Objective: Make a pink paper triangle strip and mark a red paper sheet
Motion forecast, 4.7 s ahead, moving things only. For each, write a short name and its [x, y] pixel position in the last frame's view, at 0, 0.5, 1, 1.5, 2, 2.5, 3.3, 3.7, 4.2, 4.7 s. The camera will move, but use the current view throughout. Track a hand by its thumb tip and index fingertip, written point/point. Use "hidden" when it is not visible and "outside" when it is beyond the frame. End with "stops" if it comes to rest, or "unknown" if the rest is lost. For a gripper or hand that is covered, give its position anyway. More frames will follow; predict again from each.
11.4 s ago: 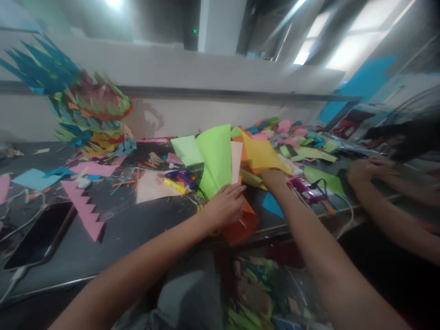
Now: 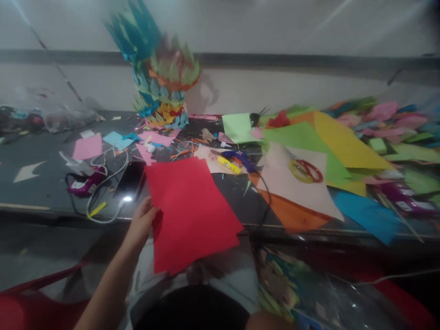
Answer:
large red paper sheets: [189, 214] [191, 213] [188, 214] [186, 160] [208, 171] [206, 182] [203, 170] [208, 167] [206, 168] [208, 161]
left hand: [162, 206]/[160, 197] [161, 206]/[160, 196] [159, 205]/[157, 193] [165, 181]/[157, 172] [155, 175]/[145, 157] [166, 179]/[163, 173] [167, 179]/[162, 170] [170, 179]/[164, 169] [166, 176]/[160, 169] [170, 182]/[163, 174]

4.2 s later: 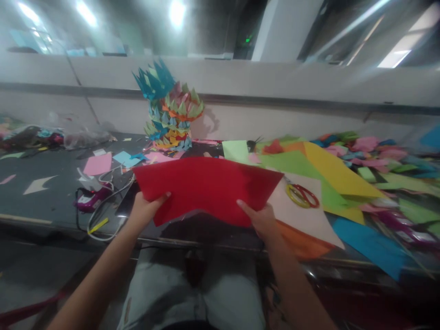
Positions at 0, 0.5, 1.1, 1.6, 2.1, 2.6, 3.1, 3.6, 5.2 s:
large red paper sheets: [206, 188] [209, 182] [197, 186] [201, 189] [203, 196] [205, 197] [199, 193] [193, 193] [258, 268]
left hand: [169, 194]/[164, 187] [173, 199]/[167, 192] [195, 202]/[196, 196] [189, 195]/[192, 198] [190, 197]/[192, 196] [193, 200]/[192, 197] [188, 195]/[187, 195] [183, 194]/[181, 194] [121, 223]/[131, 214]
right hand: [237, 201]/[237, 196] [232, 205]/[232, 202] [199, 219]/[197, 194] [205, 214]/[214, 192] [205, 202]/[209, 193] [207, 199]/[209, 191] [213, 197]/[213, 194] [216, 202]/[214, 201] [260, 248]/[261, 261]

